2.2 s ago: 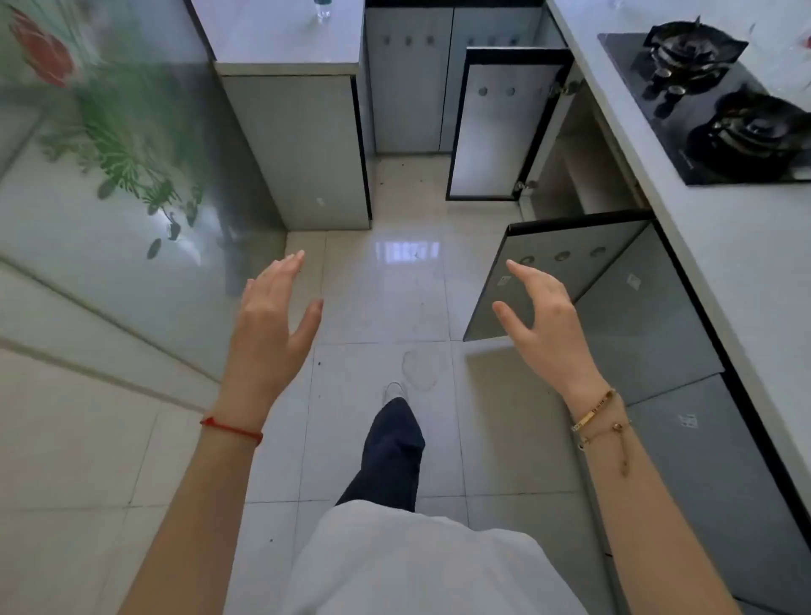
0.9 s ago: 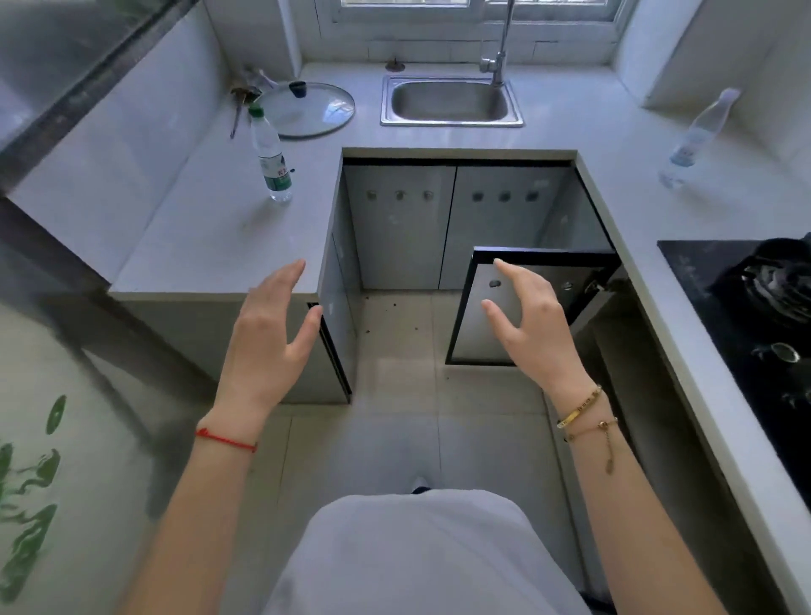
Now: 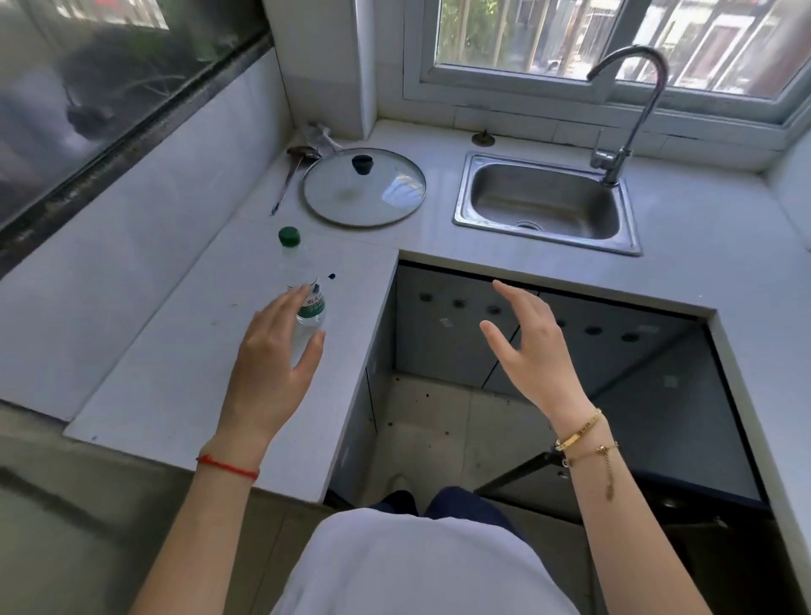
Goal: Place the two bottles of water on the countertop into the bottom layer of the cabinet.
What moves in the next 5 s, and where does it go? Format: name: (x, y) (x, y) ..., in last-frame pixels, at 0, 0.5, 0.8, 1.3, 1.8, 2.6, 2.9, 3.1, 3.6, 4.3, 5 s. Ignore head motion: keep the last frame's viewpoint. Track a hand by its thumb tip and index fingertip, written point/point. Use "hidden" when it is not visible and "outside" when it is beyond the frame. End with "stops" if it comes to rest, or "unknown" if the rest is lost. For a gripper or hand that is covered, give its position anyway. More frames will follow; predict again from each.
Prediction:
green-capped water bottle: (304, 287) (304, 287) (304, 287) (328, 285) (473, 294) (753, 346) outside outside outside (806, 507) outside
left hand: (319, 333)/(305, 290) (301, 275)/(277, 237) (306, 251)/(280, 216) (328, 254)/(330, 237) (490, 261)/(500, 241) outside outside outside outside outside outside
right hand: (485, 323)/(497, 282) (453, 269)/(458, 235) (452, 256)/(455, 225) (474, 257)/(481, 229) (611, 315)/(634, 289) outside outside outside outside outside outside

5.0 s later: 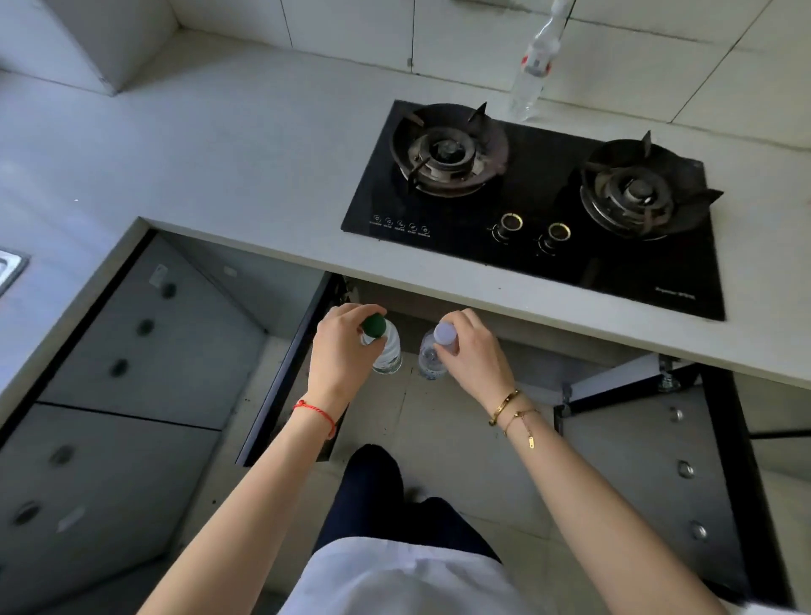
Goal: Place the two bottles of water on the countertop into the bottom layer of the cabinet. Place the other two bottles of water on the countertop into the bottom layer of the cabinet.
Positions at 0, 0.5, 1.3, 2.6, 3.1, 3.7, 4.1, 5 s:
green-capped water bottle: (385, 346) (396, 350) (394, 335) (401, 334) (401, 334) (401, 334) (401, 334) hidden
water bottle with pale blue cap and label: (435, 353) (417, 351) (407, 334) (417, 338) (417, 338) (417, 338) (417, 338) hidden
left hand: (377, 338)/(381, 311) (394, 346)/(396, 331) (392, 334)/(395, 324) (392, 360)/(391, 338) (393, 403)/(397, 362) (466, 365)/(467, 320) (523, 262)/(527, 218) (576, 10)/outside
right hand: (440, 344)/(443, 330) (421, 348)/(423, 338) (410, 329)/(411, 323) (453, 363)/(458, 341) (524, 403)/(536, 366) (609, 388)/(631, 348) (647, 312)/(671, 277) (684, 75)/(706, 52)

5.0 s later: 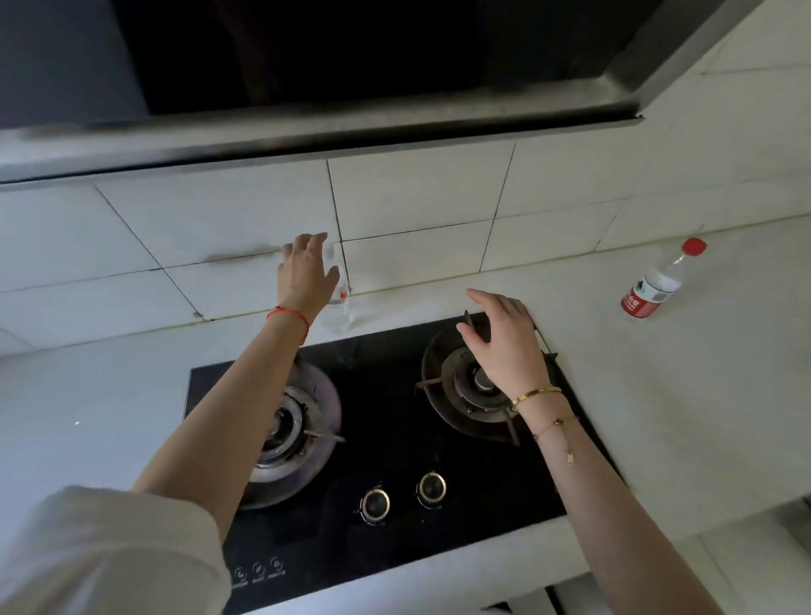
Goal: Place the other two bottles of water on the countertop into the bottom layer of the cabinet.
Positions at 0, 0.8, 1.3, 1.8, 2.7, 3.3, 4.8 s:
white-capped water bottle: (337, 294) (392, 279) (551, 311) (617, 315) (619, 402) outside (360, 575)
red-capped water bottle: (659, 283) (659, 283) (659, 283) (654, 286) (690, 360) outside (380, 567)
left hand: (332, 268)/(321, 235) (381, 265)/(400, 247) (563, 282)/(586, 256) (649, 287)/(666, 260) (663, 393)/(682, 357) outside (358, 587)/(358, 574)
right hand: (463, 325)/(472, 293) (515, 319)/(525, 293) (681, 280)/(693, 253) (698, 264)/(702, 244) (746, 345)/(749, 321) outside (379, 580)/(379, 564)

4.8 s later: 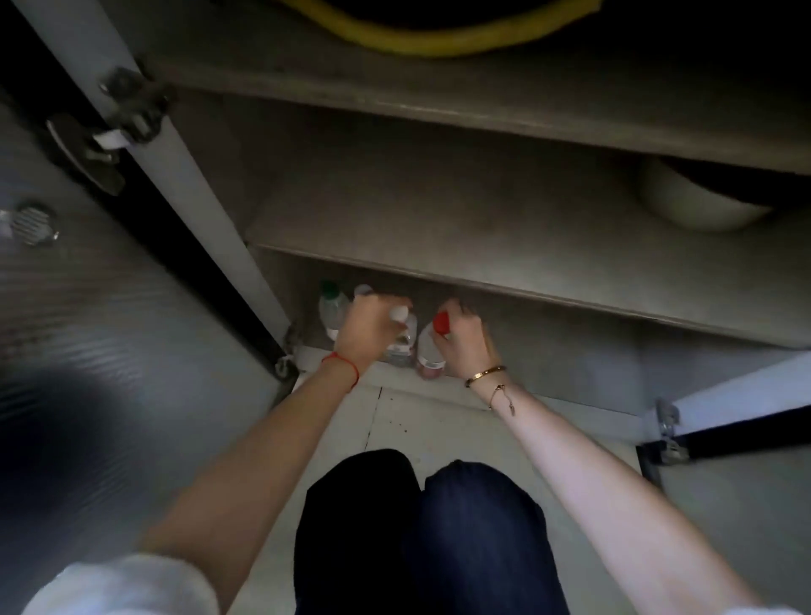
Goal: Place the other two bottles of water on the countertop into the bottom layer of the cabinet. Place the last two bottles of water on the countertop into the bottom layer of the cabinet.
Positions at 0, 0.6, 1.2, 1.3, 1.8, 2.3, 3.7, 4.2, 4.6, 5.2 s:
left hand: (400, 325)/(406, 312) (409, 313)/(415, 298) (412, 314)/(419, 295) (412, 314)/(419, 292) (371, 340)/(379, 298) unknown
right hand: (434, 332)/(442, 316) (435, 322)/(443, 308) (434, 321)/(443, 305) (433, 323)/(442, 305) (461, 327)/(475, 288) unknown

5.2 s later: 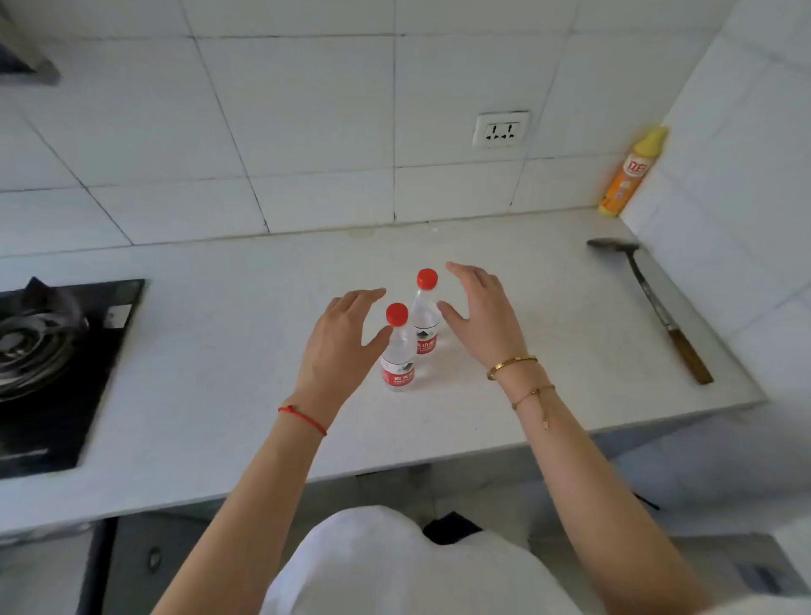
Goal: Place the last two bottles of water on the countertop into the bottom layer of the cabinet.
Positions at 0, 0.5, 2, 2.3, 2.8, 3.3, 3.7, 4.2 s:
red-capped water bottle: (398, 351) (400, 350) outside hidden hidden outside outside outside
red-capped water bottle: (426, 316) (427, 314) outside outside outside outside outside outside
left hand: (387, 327)/(381, 290) (404, 329)/(400, 303) unknown
right hand: (445, 302)/(452, 264) (422, 292)/(420, 276) outside outside unknown

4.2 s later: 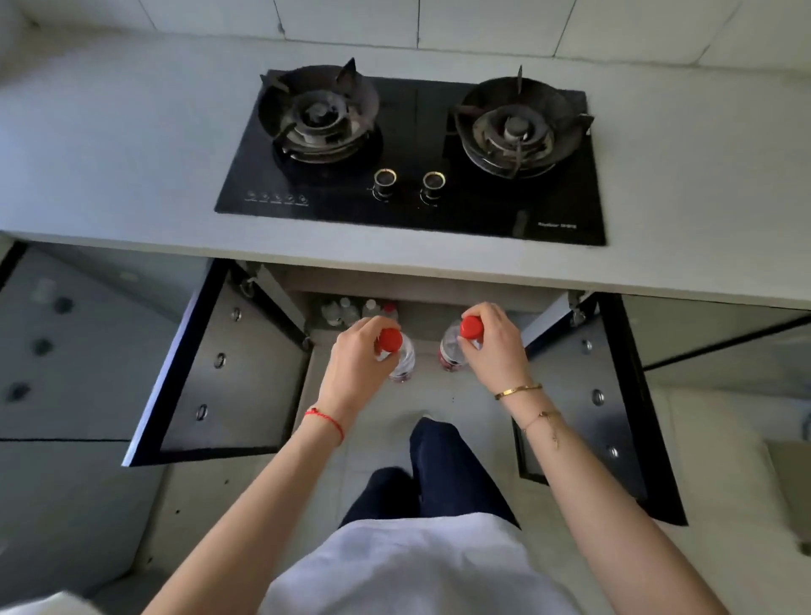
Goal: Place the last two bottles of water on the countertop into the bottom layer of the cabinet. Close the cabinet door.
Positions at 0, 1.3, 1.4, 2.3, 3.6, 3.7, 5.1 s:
red-capped water bottle: (398, 355) (412, 326) (413, 324) (406, 335) stops
red-capped water bottle: (456, 345) (428, 326) (428, 325) (422, 341) stops
grey cabinet door with black frame: (228, 368) (228, 368) (228, 368) (228, 368) (241, 379) (242, 377) (327, 337)
left hand: (394, 353)/(397, 331) (409, 323)/(413, 314) (411, 321)/(414, 312) (388, 343)/(385, 329) (212, 465)/(183, 474) (211, 461)/(167, 475) (366, 386)/(350, 369)
right hand: (461, 339)/(466, 321) (432, 324)/(431, 315) (431, 321)/(430, 313) (421, 334)/(426, 318) (183, 455)/(155, 440) (171, 460)/(140, 449) (370, 377)/(368, 356)

